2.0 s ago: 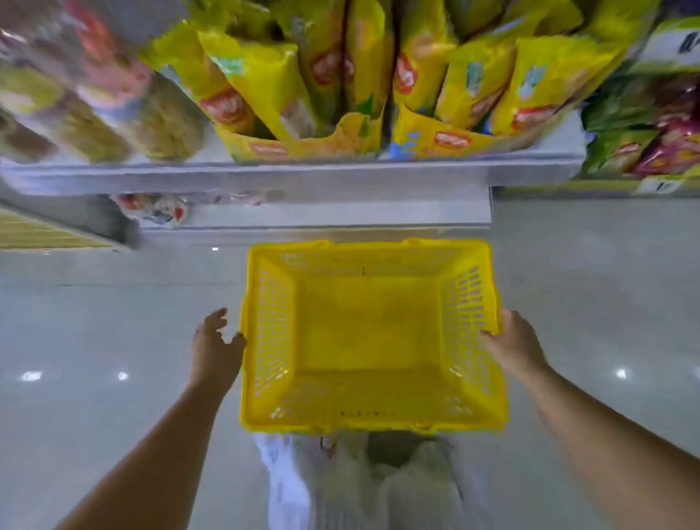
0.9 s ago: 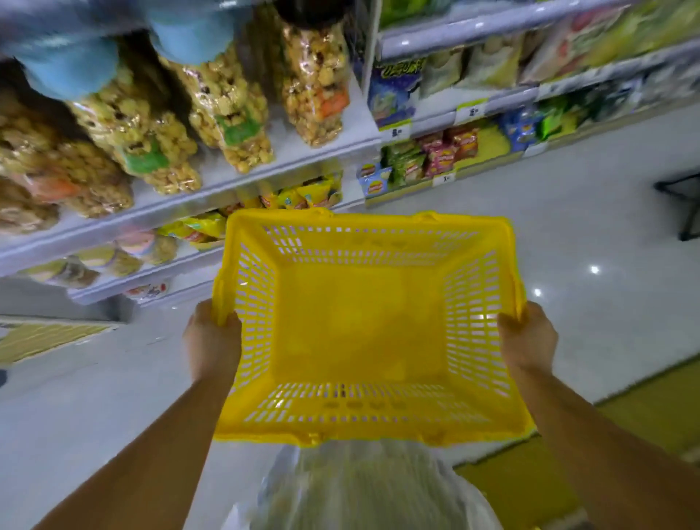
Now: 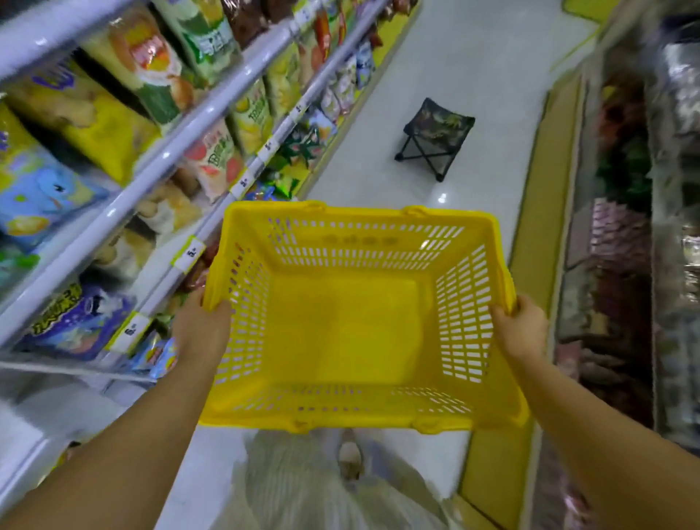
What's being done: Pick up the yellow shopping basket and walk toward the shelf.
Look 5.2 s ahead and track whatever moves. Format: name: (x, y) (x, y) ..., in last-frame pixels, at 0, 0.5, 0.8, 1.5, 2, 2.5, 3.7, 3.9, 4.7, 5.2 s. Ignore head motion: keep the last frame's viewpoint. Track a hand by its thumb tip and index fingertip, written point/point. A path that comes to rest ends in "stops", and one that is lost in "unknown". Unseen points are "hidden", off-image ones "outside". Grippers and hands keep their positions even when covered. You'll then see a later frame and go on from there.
yellow shopping basket: (355, 321) (399, 197) (441, 149) (503, 63) (531, 38) (555, 29) (555, 59) (546, 81) (515, 153) (511, 151)
left hand: (223, 301)/(218, 299) (307, 136)/(308, 134) (363, 89)/(362, 94) (448, 1)/(442, 3) outside outside (567, 20)/(567, 19) (558, 45)/(559, 44) (527, 122)/(529, 121) (525, 124)/(527, 124)
right hand: (495, 306)/(500, 313) (518, 208)/(526, 218) (552, 159)/(556, 163) (596, 77)/(602, 84) (608, 57)/(613, 64) (615, 55)/(619, 67) (568, 79)/(566, 84) (557, 102)/(555, 107) (510, 181)/(508, 184) (507, 181)/(514, 189)

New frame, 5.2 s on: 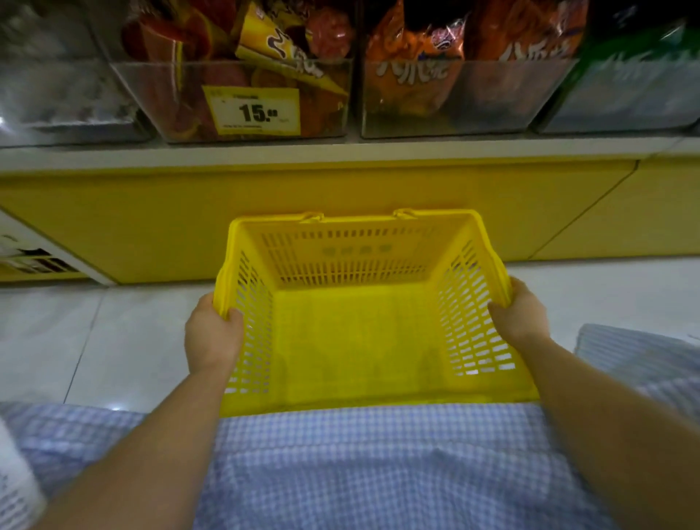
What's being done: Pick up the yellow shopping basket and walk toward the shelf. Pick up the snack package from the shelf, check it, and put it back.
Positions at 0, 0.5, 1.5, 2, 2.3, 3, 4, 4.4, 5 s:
yellow shopping basket: (366, 322) (373, 329) (385, 248) stops
white and purple seaweed roll packet: outside outside outside outside outside hidden (390, 144) (380, 160) (383, 162)
left hand: (231, 311)/(222, 306) (236, 314)/(222, 281) unknown
right hand: (495, 305)/(507, 283) (516, 312)/(520, 274) unknown

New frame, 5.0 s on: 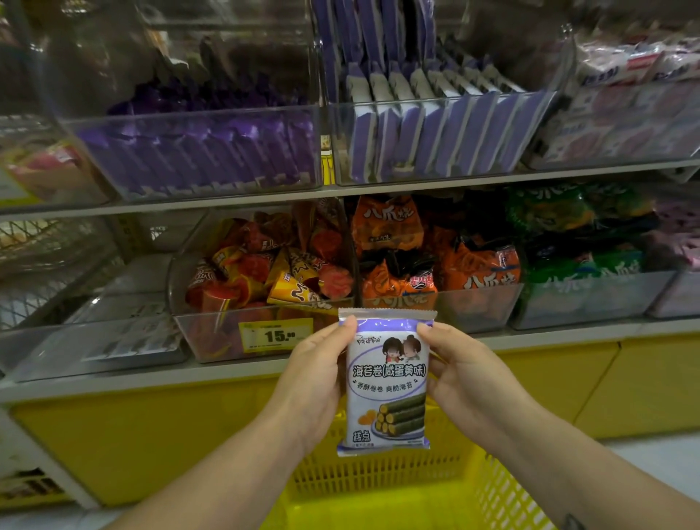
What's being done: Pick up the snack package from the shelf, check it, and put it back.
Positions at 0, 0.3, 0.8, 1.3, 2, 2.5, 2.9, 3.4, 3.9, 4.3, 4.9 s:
white and purple seaweed roll packet: (386, 381) (387, 383) (401, 338) (421, 316) (404, 294) (409, 318) (388, 304) (377, 307) (387, 316) (390, 303) (378, 318)
left hand: (357, 318)/(384, 326) (349, 307)/(381, 319) (370, 321)/(398, 326) (388, 359)/(385, 316) (407, 342)/(411, 307) (384, 321)/(371, 269) (362, 314)/(352, 265) (357, 303)/(343, 272) (377, 305)/(350, 278) (400, 341)/(377, 271) (356, 320)/(376, 298)
right hand: (415, 330)/(397, 330) (425, 314)/(399, 327) (425, 319)/(400, 320) (445, 294)/(421, 304) (443, 286)/(410, 273) (428, 307)/(437, 263) (433, 316)/(416, 253) (431, 336)/(412, 298) (421, 324)/(390, 316) (410, 330)/(390, 301) (387, 358)/(372, 311)

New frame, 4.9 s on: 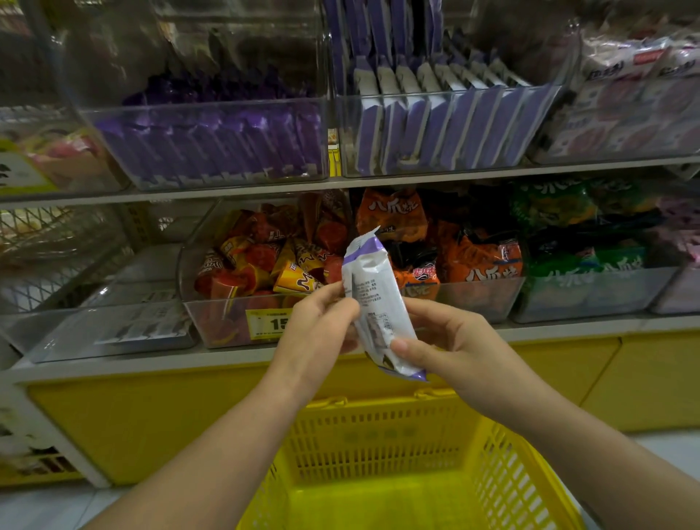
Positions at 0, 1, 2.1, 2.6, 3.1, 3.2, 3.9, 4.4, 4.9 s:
white and purple seaweed roll packet: (381, 306) (399, 75) (354, 84) (355, 102) (356, 89) (355, 91) (348, 109) stops
white and purple seaweed roll packet: (369, 118) (369, 118) (369, 118) (369, 118) (369, 118) (369, 118) (369, 118) (369, 118) (364, 103)
left hand: (360, 307)/(379, 287) (432, 76)/outside (362, 33)/(355, 12) (364, 40)/(353, 27) (361, 81)/(361, 8) (357, 81)/(361, 16) (355, 60)/(367, 44) (350, 67)/(360, 54) (350, 70)/(359, 62)
right hand: (389, 343)/(375, 298) (419, 100)/(432, 34) (361, 95)/(368, 107) (372, 108)/(387, 106) (360, 100)/(390, 120) (348, 94)/(383, 120) (360, 92)/(354, 107) (378, 108)/(362, 114) (363, 110)/(355, 121)

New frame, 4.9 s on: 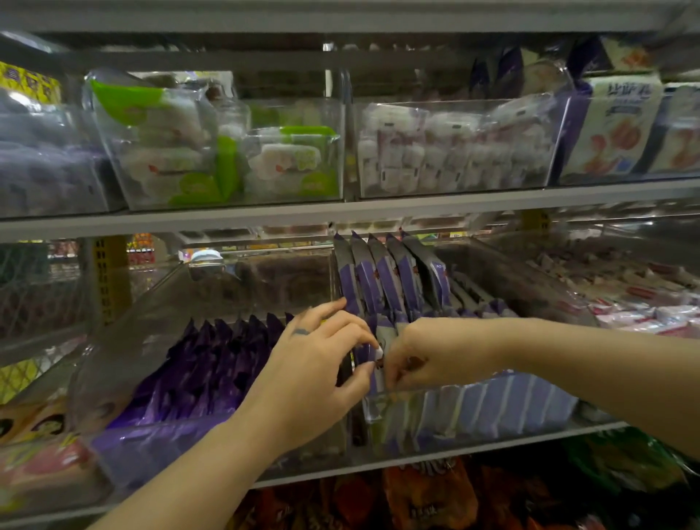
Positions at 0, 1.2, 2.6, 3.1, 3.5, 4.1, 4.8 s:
white and purple seaweed roll packet: (389, 377) (455, 483) outside outside outside outside outside
left hand: (376, 364)/(382, 347) (429, 452)/(449, 466) outside outside outside outside outside
right hand: (389, 386)/(382, 396) outside outside outside outside outside outside

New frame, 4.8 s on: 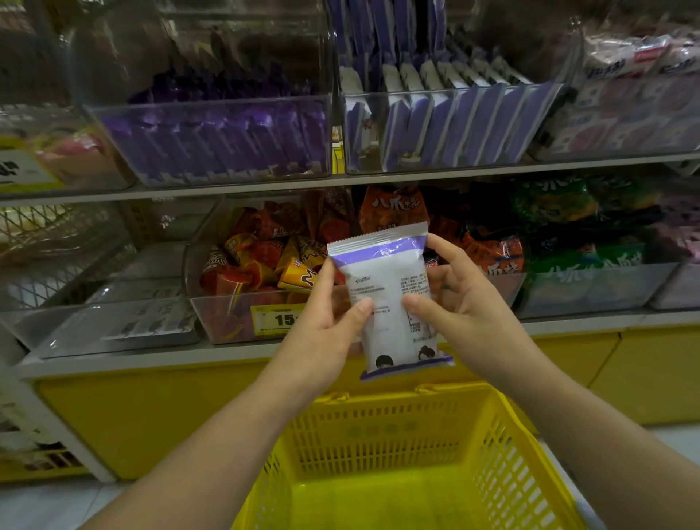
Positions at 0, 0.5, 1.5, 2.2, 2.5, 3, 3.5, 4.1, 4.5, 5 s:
white and purple seaweed roll packet: (390, 301) (365, 275) (373, 312) (382, 283) (381, 289) (375, 298) (395, 268) (418, 3) (391, 10) (378, 77)
left hand: (374, 294)/(361, 242) (336, 279)/(334, 243) (374, 300)/(347, 263) (365, 299)/(357, 273) (397, 326)/(383, 286) (354, 296)/(380, 298) (388, 306)/(377, 242) (441, 22)/outside outside (394, 39)/(384, 27)
right hand: (401, 294)/(424, 228) (417, 331)/(396, 271) (383, 378)/(370, 318) (408, 302)/(395, 279) (393, 311)/(389, 277) (384, 327)/(377, 282) (421, 278)/(431, 224) (434, 40)/(427, 6) outside/(377, 28) (395, 96)/(384, 99)

